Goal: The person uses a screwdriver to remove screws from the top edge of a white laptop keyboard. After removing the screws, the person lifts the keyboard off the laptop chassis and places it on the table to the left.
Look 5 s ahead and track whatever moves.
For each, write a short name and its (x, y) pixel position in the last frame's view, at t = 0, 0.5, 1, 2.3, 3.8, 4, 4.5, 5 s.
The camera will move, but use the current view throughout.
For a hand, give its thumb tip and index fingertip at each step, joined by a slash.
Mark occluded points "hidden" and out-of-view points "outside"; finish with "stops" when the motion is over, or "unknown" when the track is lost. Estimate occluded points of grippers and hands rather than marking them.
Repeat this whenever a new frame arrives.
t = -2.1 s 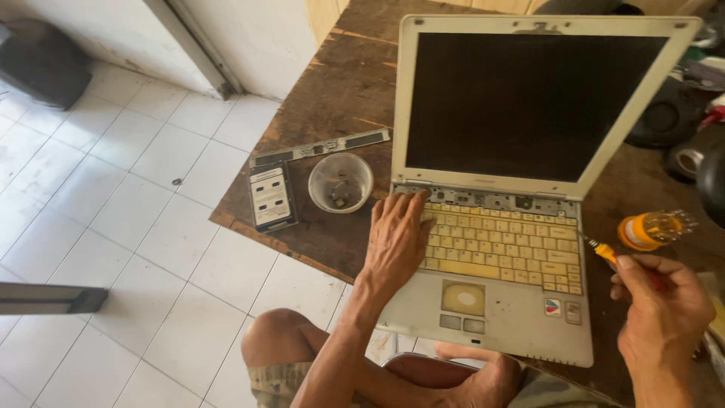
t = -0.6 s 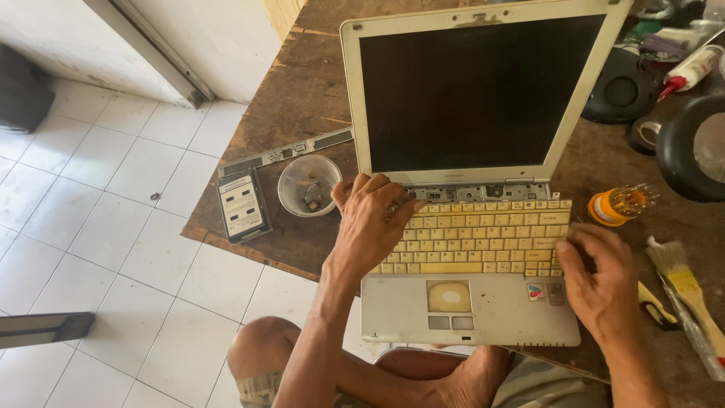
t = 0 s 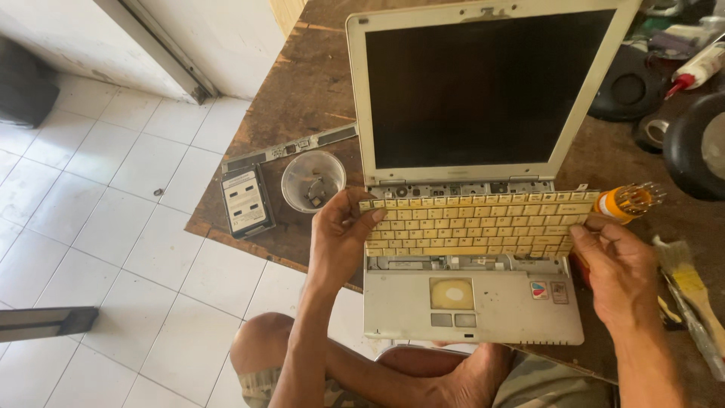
yellowed laptop keyboard: (476, 226) (475, 229) (428, 259) (226, 146) (263, 151) stops
left hand: (382, 212)/(374, 202) (355, 214)/(352, 199) (302, 275)/(304, 258) (178, 180)/(178, 182) (212, 199)/(196, 184) (324, 246)/(318, 221) (375, 237)/(368, 214) (370, 228)/(365, 209)
right hand: (575, 232)/(572, 218) (591, 232)/(598, 211) (591, 235)/(566, 253) (559, 244)/(550, 242) (559, 245)/(549, 241) (576, 243)/(569, 237) (566, 255)/(564, 245) (573, 265)/(572, 255)

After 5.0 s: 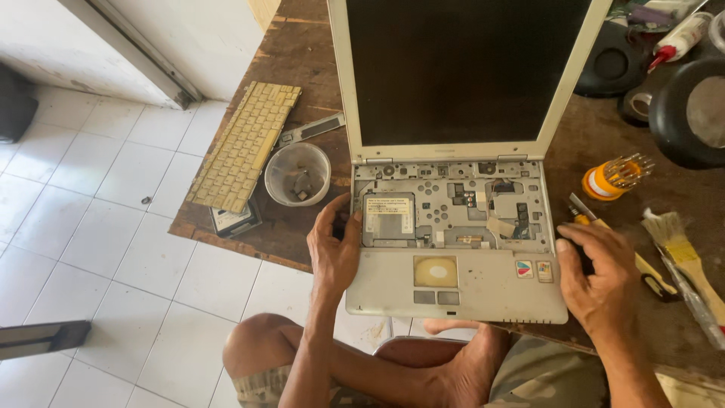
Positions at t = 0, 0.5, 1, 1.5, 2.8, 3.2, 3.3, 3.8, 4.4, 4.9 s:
right hand: (564, 240)/(562, 229) (564, 239)/(558, 237) stops

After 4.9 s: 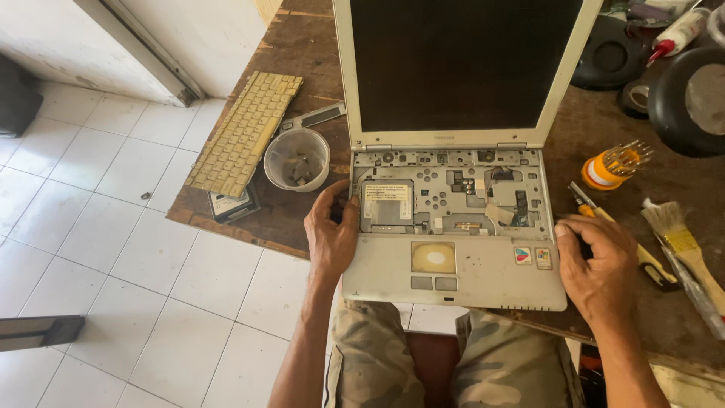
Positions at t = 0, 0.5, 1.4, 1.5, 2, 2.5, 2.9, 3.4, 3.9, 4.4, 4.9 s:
left hand: (353, 201)/(353, 184) (349, 205)/(351, 184) (361, 205)/(371, 185) (360, 204)/(370, 183) (389, 216)/(373, 175) (407, 212)/(380, 171) (415, 202)/(396, 172) (415, 192)/(398, 166) (424, 191)/(413, 164) (448, 190)/(429, 164) (449, 190)/(432, 160)
right hand: (564, 226)/(559, 229) (563, 225)/(560, 228) (565, 221)/(561, 226) (566, 222)/(562, 222) (565, 222)/(562, 224) (563, 223)/(561, 226) (564, 220)/(558, 222) (563, 215)/(559, 216) stops

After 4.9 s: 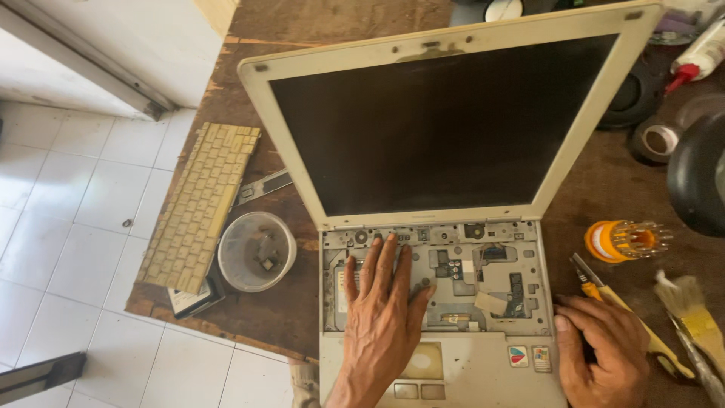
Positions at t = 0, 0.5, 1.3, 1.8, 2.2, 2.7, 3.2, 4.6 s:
left hand: (429, 291)/(409, 249) (429, 287)/(409, 251) (429, 286)/(409, 249) (430, 287)/(411, 247) (430, 287)/(411, 247) (423, 290)/(403, 252) (420, 291)/(400, 256) (375, 297)/(354, 259)
right hand: (566, 315)/(557, 307) (564, 314)/(556, 309) (564, 256)/(588, 220) (542, 190)/(541, 211) (541, 186)/(536, 195) (496, 247)/(538, 216) (491, 246)/(531, 227) (575, 345)/(582, 322)

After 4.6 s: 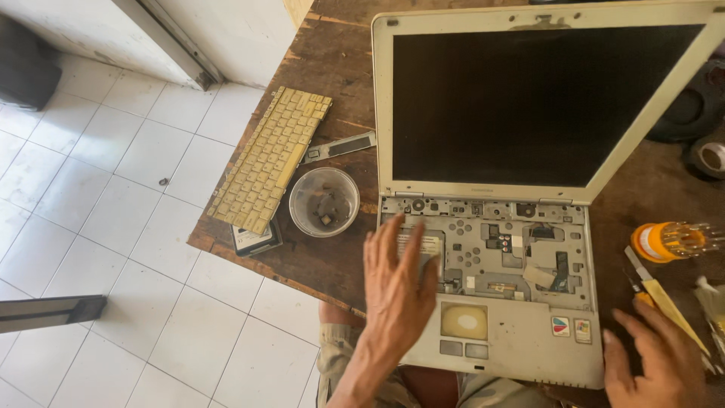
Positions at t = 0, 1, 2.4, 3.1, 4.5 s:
red and yellow screwdriver: (645, 300) (598, 272) hidden (364, 207) hidden
left hand: (431, 256)/(420, 217) (378, 235)/(370, 211) (384, 233)/(375, 204) stops
right hand: (611, 331)/(620, 310) (640, 289)/(634, 275) (356, 195)/(375, 205) (370, 214)/(371, 198) (359, 197)/(380, 208)

